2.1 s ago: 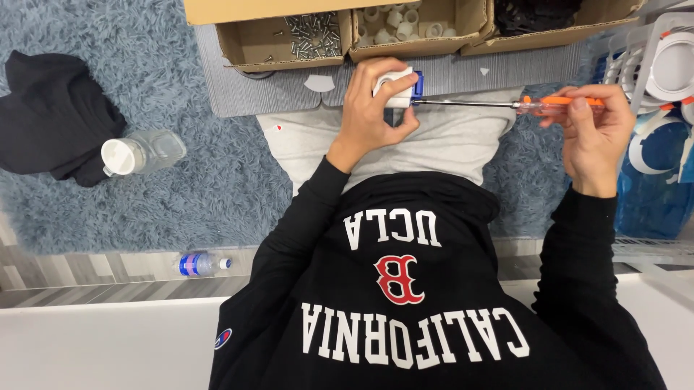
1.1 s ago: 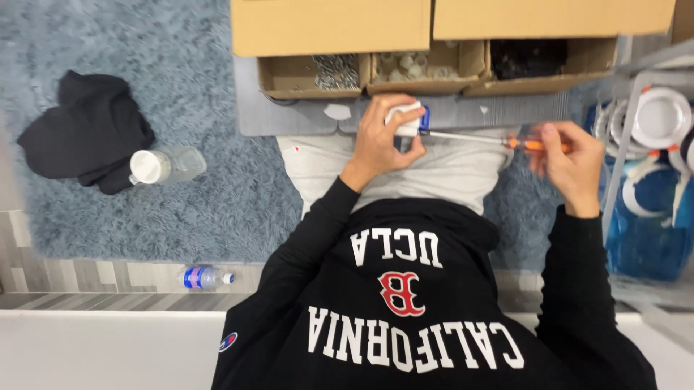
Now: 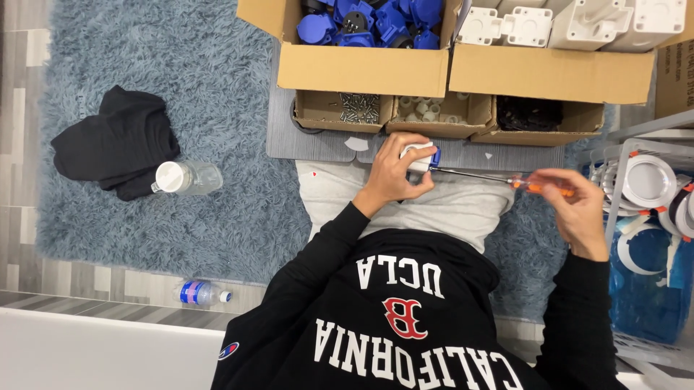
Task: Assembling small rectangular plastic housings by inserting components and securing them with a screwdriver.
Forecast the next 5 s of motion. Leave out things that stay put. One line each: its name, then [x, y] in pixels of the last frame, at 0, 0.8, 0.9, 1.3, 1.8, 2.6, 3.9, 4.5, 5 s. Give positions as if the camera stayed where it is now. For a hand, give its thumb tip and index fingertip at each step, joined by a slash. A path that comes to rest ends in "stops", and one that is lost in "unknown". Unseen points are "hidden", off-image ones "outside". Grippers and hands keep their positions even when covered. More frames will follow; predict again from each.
orange-handled screwdriver: [512, 182] [515, 181] [515, 179] [516, 180] [515, 182] [518, 179] [525, 180] [542, 179] [545, 173]
left hand: [427, 171]/[433, 148] [427, 170]/[432, 148] [428, 170]/[433, 148] [427, 170]/[432, 148] [427, 169]/[433, 149] [428, 170]/[433, 149] [432, 168]/[433, 148] [407, 139]/[411, 134] [394, 138]/[382, 140]
right hand: [544, 186]/[540, 174] [548, 181]/[546, 172] [547, 189]/[553, 172] [549, 178]/[544, 174] [548, 176]/[542, 170] [553, 191]/[559, 177] [563, 183]/[561, 174] [586, 184]/[583, 178] [589, 188]/[586, 178]

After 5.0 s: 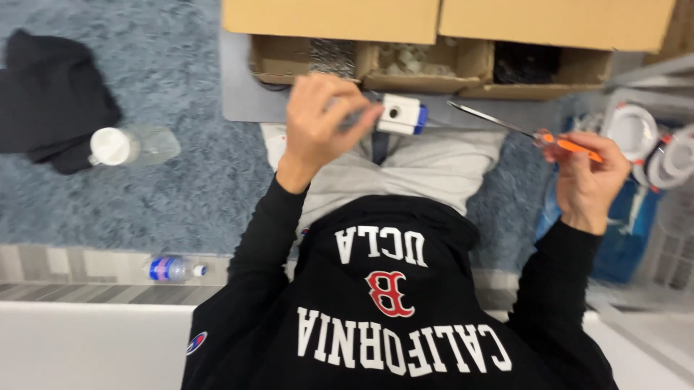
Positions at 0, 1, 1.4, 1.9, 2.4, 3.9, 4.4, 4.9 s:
orange-handled screwdriver: [535, 135] [519, 143] [508, 143] [501, 143] stops
left hand: [377, 102]/[363, 105] [404, 138]/[416, 115] [403, 136]/[416, 111] [421, 138]/[421, 107] [415, 136]/[418, 111] stops
right hand: [579, 153]/[576, 141] [577, 145]/[574, 142] [562, 143]/[560, 141] [537, 149]/[540, 141] [539, 141]/[524, 143] [532, 154]/[533, 134] [529, 156]/[533, 134] [528, 159]/[539, 139]

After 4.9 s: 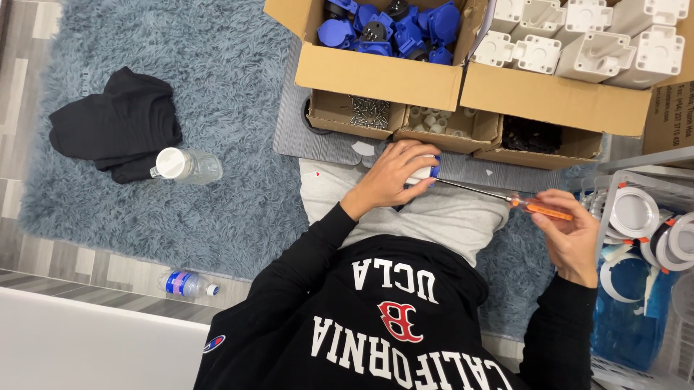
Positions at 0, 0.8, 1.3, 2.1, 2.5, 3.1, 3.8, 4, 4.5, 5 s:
left hand: [431, 181]/[436, 164] [431, 181]/[436, 164] [430, 180]/[435, 164] [430, 179]/[433, 163] [432, 175]/[439, 168] [367, 114]/[366, 112] [430, 192]/[432, 153] [423, 188]/[429, 146] [419, 174]/[430, 163] [430, 181]/[431, 168]
right hand: [534, 218]/[543, 201] [540, 211]/[537, 204] [539, 214]/[538, 206] [545, 216]/[544, 208] [553, 216]/[553, 209] [556, 215]/[556, 207] [554, 216]/[557, 200] [567, 211]/[565, 201] [567, 213]/[569, 207] [557, 209]/[558, 204]

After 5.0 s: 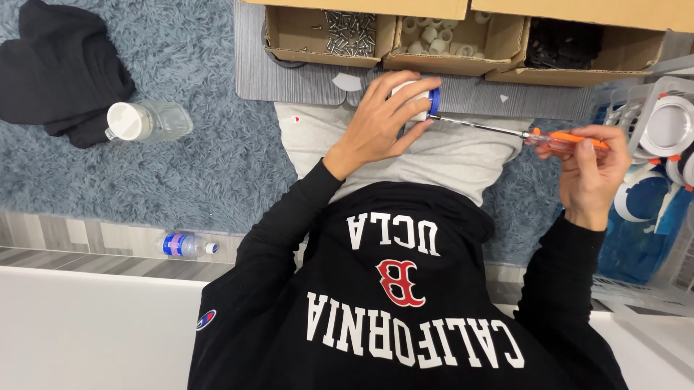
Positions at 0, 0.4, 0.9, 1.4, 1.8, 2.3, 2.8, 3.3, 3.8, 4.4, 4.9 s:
orange-handled screwdriver: [525, 134] [520, 136] [515, 137] [517, 134] [515, 134] [510, 136] [506, 142] [510, 143] stops
left hand: [431, 120]/[433, 104] [428, 120]/[435, 106] [426, 119]/[438, 104] [422, 122]/[437, 108] [422, 122]/[438, 108] [424, 125]/[439, 110] [424, 125]/[440, 112] [427, 125]/[442, 114] [425, 126]/[438, 116] [431, 127]/[431, 117] [423, 127]/[431, 117]
right hand: [584, 140]/[584, 133] [559, 142]/[564, 133] [560, 129]/[546, 128] [545, 155]/[562, 134] [553, 143]/[558, 131] [549, 138]/[552, 130] [552, 136]/[548, 132] [548, 138]/[549, 130] [541, 148]/[547, 139] [534, 156]/[547, 143] [538, 159]/[552, 144]

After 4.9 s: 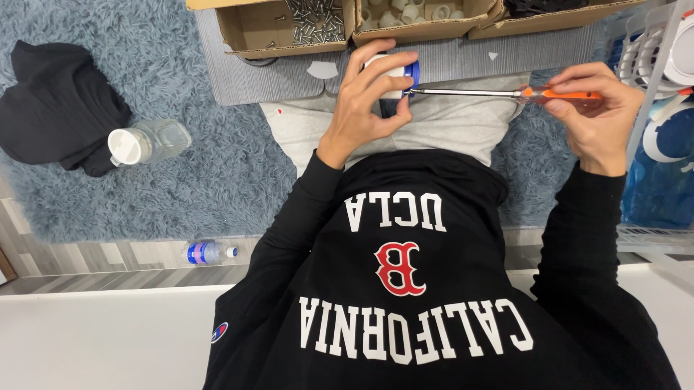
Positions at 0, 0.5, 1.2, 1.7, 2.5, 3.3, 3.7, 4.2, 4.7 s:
orange-handled screwdriver: [515, 94] [520, 96] [538, 75] [526, 84] [513, 93] [508, 93] [508, 94] [505, 92] [506, 87]
left hand: [406, 98]/[410, 87] [410, 93]/[412, 95] [315, 30]/[302, 41] [408, 100]/[391, 48] [406, 92]/[408, 75] [405, 98]/[410, 79] [403, 98]/[413, 78] [400, 98]/[414, 79] [396, 100]/[410, 82]
right hand: [545, 108]/[560, 88] [552, 109]/[570, 91] [568, 111]/[586, 83] [585, 89]/[594, 77] [566, 94]/[573, 83] [548, 107]/[557, 89] [558, 79]/[544, 85] [552, 82]/[542, 74] [543, 99]/[548, 73]

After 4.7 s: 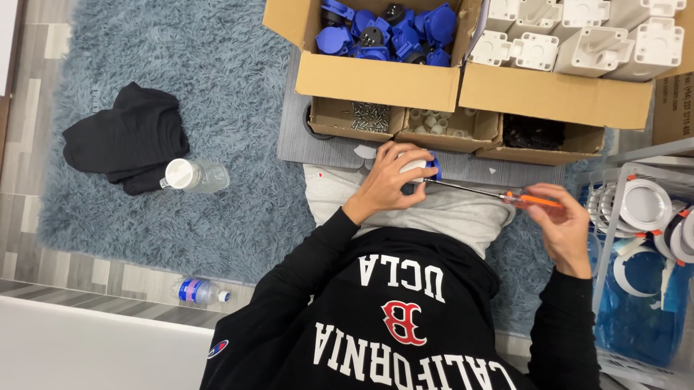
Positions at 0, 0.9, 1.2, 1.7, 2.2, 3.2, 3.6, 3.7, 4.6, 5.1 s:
orange-handled screwdriver: [502, 196] [502, 197] [503, 199] [503, 198] [509, 201] [454, 217] [432, 224] [432, 224] [440, 224] [442, 224]
white rectangular plastic housing: [413, 169] [414, 168] [414, 168] [414, 166] [413, 170] [409, 164] [409, 167] [412, 166] [409, 167] [396, 163]
blue socket insert with cap: [434, 167] [434, 167] [434, 166] [434, 165] [433, 168] [430, 167] [428, 167] [429, 168] [425, 168] [409, 165]
left hand: [421, 184]/[435, 173] [421, 182]/[434, 172] [422, 181]/[435, 172] [423, 181]/[434, 173] [428, 181]/[434, 172] [364, 117]/[364, 117] [423, 178]/[423, 159] [429, 185]/[436, 160] [421, 187]/[437, 161] [409, 180]/[424, 153]
right hand: [530, 210]/[532, 192] [533, 204]/[536, 193] [535, 199]/[527, 193] [532, 203]/[528, 194] [539, 206]/[535, 198] [480, 216]/[475, 210] [449, 238]/[447, 223] [449, 239]/[446, 223] [458, 237]/[455, 225] [458, 237]/[457, 226]

